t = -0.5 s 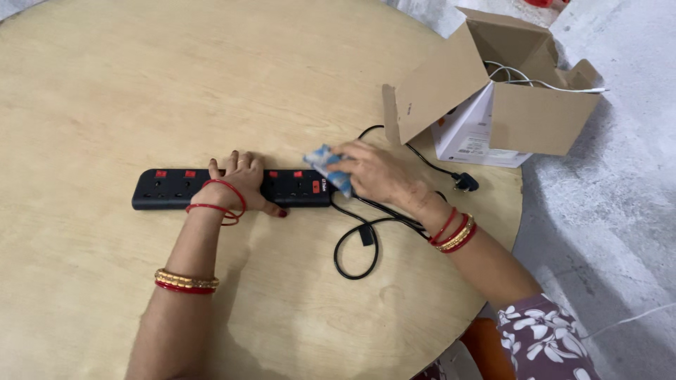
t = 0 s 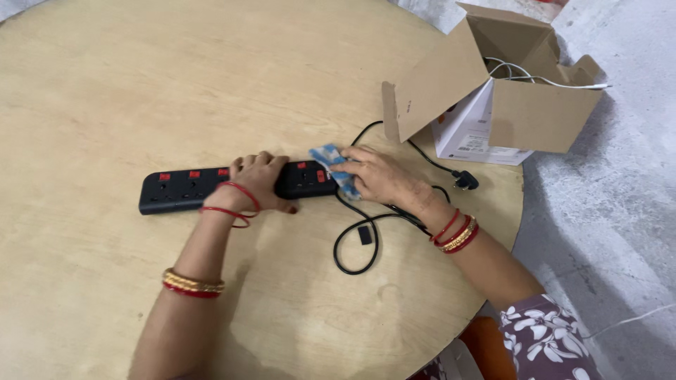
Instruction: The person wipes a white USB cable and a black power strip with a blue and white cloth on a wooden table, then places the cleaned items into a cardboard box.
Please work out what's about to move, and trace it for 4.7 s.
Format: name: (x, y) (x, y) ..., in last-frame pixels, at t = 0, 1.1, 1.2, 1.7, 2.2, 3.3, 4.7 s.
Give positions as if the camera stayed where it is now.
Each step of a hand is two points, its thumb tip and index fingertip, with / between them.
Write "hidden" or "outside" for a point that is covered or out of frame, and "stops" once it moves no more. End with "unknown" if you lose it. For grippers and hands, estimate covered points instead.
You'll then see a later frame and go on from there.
black power strip with cord: (241, 187) (247, 191) (255, 199) (384, 114) (476, 50) (510, 58) (511, 58)
blue and white cloth: (336, 169) (305, 146) stops
left hand: (294, 214)/(283, 160) (256, 215)/(250, 169) (262, 221)/(255, 180) (391, 113)/(398, 87) outside/(513, 28) (468, 23)/(451, 76) (481, 37)/(455, 91)
right hand: (353, 179)/(331, 167) (363, 217)/(364, 159) (370, 210)/(382, 165) (519, 44)/(502, 30) (543, 28)/(529, 36) (607, 37)/(535, 98) (587, 57)/(522, 104)

